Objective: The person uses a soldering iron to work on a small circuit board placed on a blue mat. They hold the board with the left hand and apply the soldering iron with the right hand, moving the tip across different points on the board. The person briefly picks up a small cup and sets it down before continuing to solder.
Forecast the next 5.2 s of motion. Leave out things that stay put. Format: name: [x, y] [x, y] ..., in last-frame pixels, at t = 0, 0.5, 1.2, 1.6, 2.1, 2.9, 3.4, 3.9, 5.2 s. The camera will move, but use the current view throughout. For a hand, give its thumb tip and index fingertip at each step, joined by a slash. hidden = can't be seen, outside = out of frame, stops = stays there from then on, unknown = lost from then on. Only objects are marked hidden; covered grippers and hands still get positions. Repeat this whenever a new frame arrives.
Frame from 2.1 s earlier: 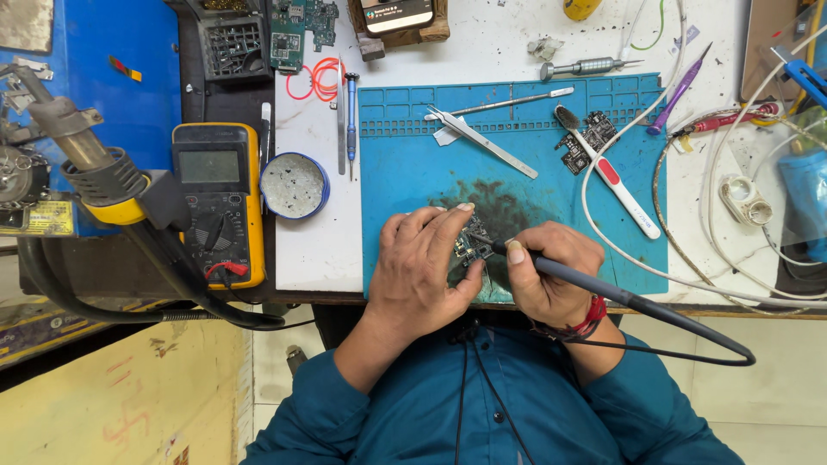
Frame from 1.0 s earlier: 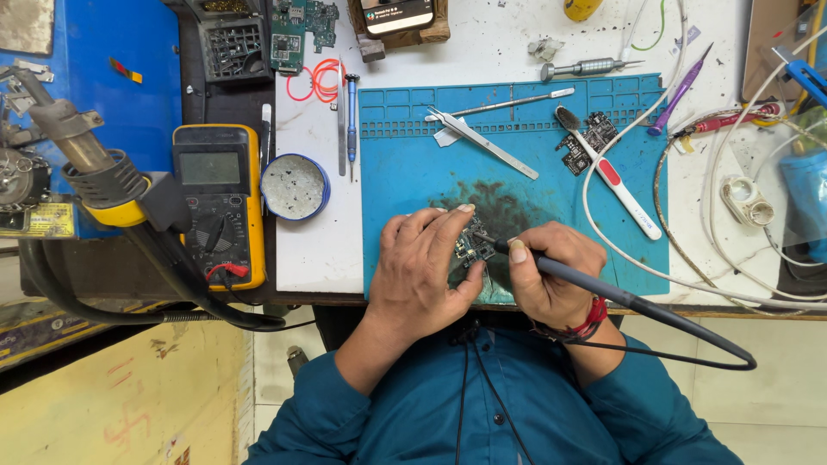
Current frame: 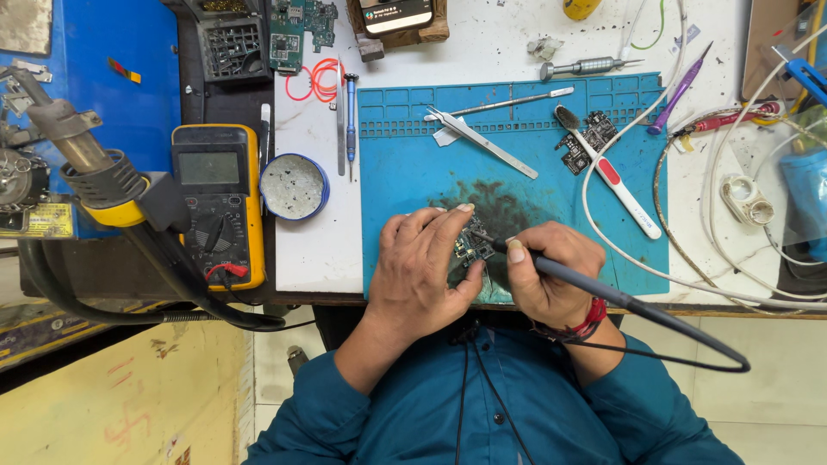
grey soldering iron: [584, 283] [585, 281] [585, 286] [584, 284] [581, 285] [581, 287] [580, 288] [580, 289] [550, 266]
small green circuit board: [469, 244] [469, 244] [469, 244] [469, 243] [467, 243] [468, 243] [468, 243] [469, 244] [451, 222]
right hand: [513, 241]/[519, 245] [514, 242]/[520, 244] [515, 242]/[520, 246] [513, 242]/[518, 246] [511, 241]/[516, 243] [510, 242]/[516, 245] [511, 242]/[516, 245] [509, 243]/[516, 245] [508, 218]/[535, 198]

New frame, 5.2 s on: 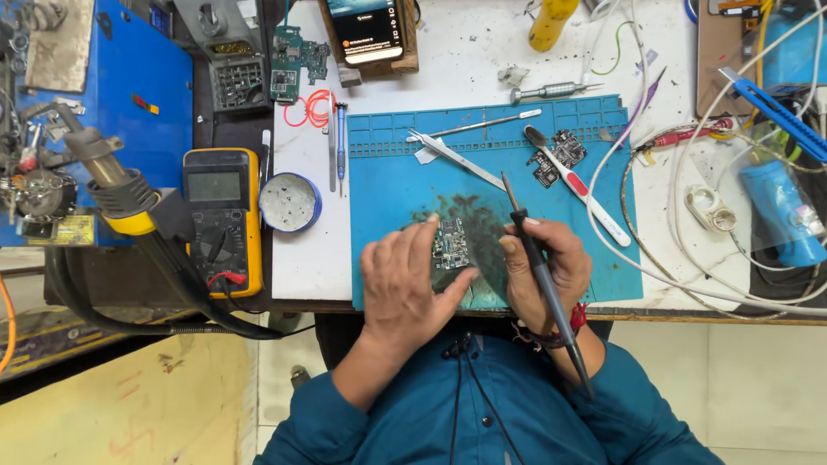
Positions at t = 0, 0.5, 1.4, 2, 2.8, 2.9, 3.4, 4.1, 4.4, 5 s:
grey soldering iron: [548, 287] [581, 280] [576, 297] [570, 302] stops
small green circuit board: [450, 244] [456, 244] [460, 248] [461, 249] [462, 249] [462, 249] [462, 248] [462, 248] [464, 247] [469, 246]
left hand: [469, 271]/[431, 214] [460, 261]/[447, 219] [462, 263]/[451, 225] [464, 265]/[453, 226] [465, 264]/[454, 225] [464, 264]/[453, 225] [465, 263]/[455, 224] stops
right hand: [505, 240]/[530, 220] [516, 243]/[528, 227] [503, 256]/[509, 260] [498, 260]/[506, 262] stops

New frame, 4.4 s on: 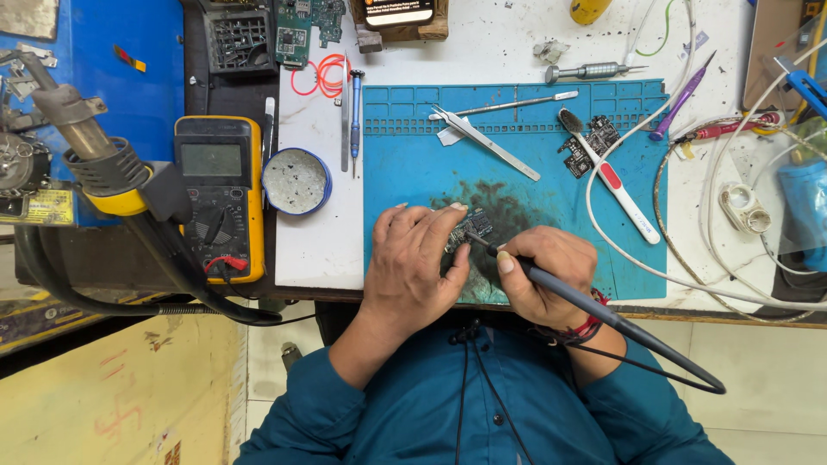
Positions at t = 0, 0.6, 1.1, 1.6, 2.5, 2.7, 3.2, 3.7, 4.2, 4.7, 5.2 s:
grey soldering iron: [575, 297] [577, 297] [575, 296] [573, 299] [585, 303] [594, 301] [580, 310] stops
right hand: [500, 251]/[508, 253] [505, 250]/[513, 251] [501, 250]/[511, 251] [497, 252]/[507, 250] [510, 250]/[519, 247] [520, 247]/[530, 244] [506, 256]/[516, 258] stops

